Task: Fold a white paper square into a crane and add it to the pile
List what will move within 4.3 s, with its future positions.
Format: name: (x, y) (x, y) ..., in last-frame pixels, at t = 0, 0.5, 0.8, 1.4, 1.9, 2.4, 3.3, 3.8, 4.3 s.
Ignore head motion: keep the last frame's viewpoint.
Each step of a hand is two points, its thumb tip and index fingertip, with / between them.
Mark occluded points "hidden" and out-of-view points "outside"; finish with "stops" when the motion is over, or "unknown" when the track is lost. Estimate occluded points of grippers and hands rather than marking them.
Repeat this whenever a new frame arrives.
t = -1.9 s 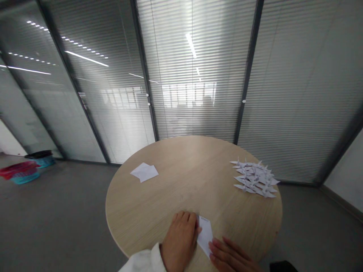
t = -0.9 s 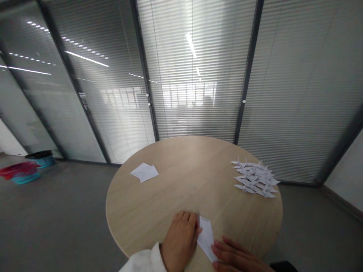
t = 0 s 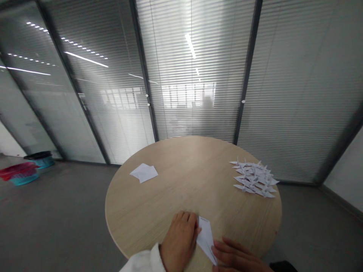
right hand: outside/(215, 270) outside outside/(212, 260) outside/(211, 259) (222, 271)/(211, 262) stops

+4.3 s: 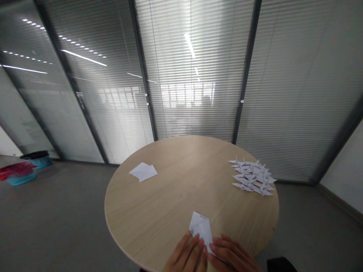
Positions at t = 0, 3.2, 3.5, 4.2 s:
partly folded white paper: (201, 231) hidden (216, 237) (215, 242)

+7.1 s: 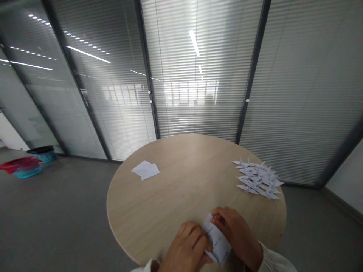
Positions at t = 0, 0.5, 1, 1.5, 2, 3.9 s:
partly folded white paper: (216, 240) (212, 236) (207, 229) (209, 230) (206, 232) (209, 234)
left hand: (214, 260)/(210, 250) (212, 260)/(215, 254) (210, 259)/(212, 245) (208, 262)/(209, 239) (204, 255)/(209, 248) outside/(218, 268)
right hand: (213, 219)/(211, 220) (214, 214)/(211, 218) (215, 235)/(206, 235) (224, 255)/(214, 251) (228, 234)/(214, 230) (216, 223)/(216, 227)

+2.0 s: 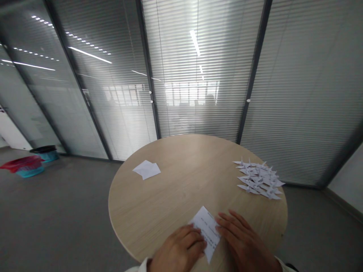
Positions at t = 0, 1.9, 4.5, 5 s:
left hand: (205, 255)/(210, 248) outside/(218, 267) outside/(224, 265) outside/(225, 267)
right hand: (229, 234)/(215, 230) (217, 223)/(217, 227) (212, 222)/(212, 223) (213, 221)/(212, 223)

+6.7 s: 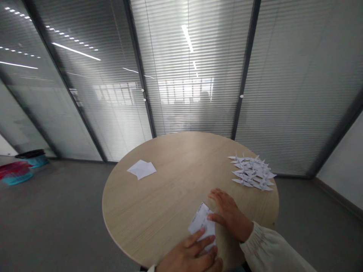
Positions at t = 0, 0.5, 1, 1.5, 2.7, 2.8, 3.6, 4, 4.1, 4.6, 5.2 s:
left hand: outside/(222, 263) (217, 271)/(222, 262) (216, 271)/(222, 261) outside/(221, 242) (212, 258)/(219, 247) (212, 258)/(219, 247) outside/(218, 253) outside/(218, 257) outside/(217, 258) (211, 270)/(220, 259) (190, 246)/(203, 232)
right hand: (208, 218)/(209, 197) (220, 218)/(211, 206) (229, 249)/(214, 235) (228, 238)/(214, 231) (233, 206)/(227, 199) (231, 212)/(224, 204) (224, 241)/(212, 236) (227, 243)/(214, 234) (228, 245)/(215, 236) (224, 248)/(211, 240) (225, 249)/(211, 238)

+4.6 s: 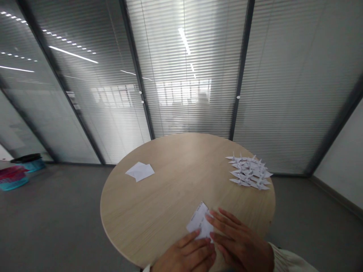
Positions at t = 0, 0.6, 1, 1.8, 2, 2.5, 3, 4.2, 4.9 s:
left hand: (209, 270)/(218, 259) (188, 246)/(200, 232) (190, 235)/(196, 232) (203, 221)/(200, 226) (205, 221)/(204, 222) (207, 222)/(208, 214) (208, 222)/(209, 213) (203, 226)/(199, 223) (201, 226)/(199, 222)
right hand: (221, 248)/(209, 240) (223, 249)/(208, 238) (224, 253)/(210, 246) (218, 260)/(212, 247) (219, 264)/(214, 249) (219, 266)/(212, 247) (222, 264)/(210, 252) (225, 270)/(217, 259) (226, 269)/(217, 260)

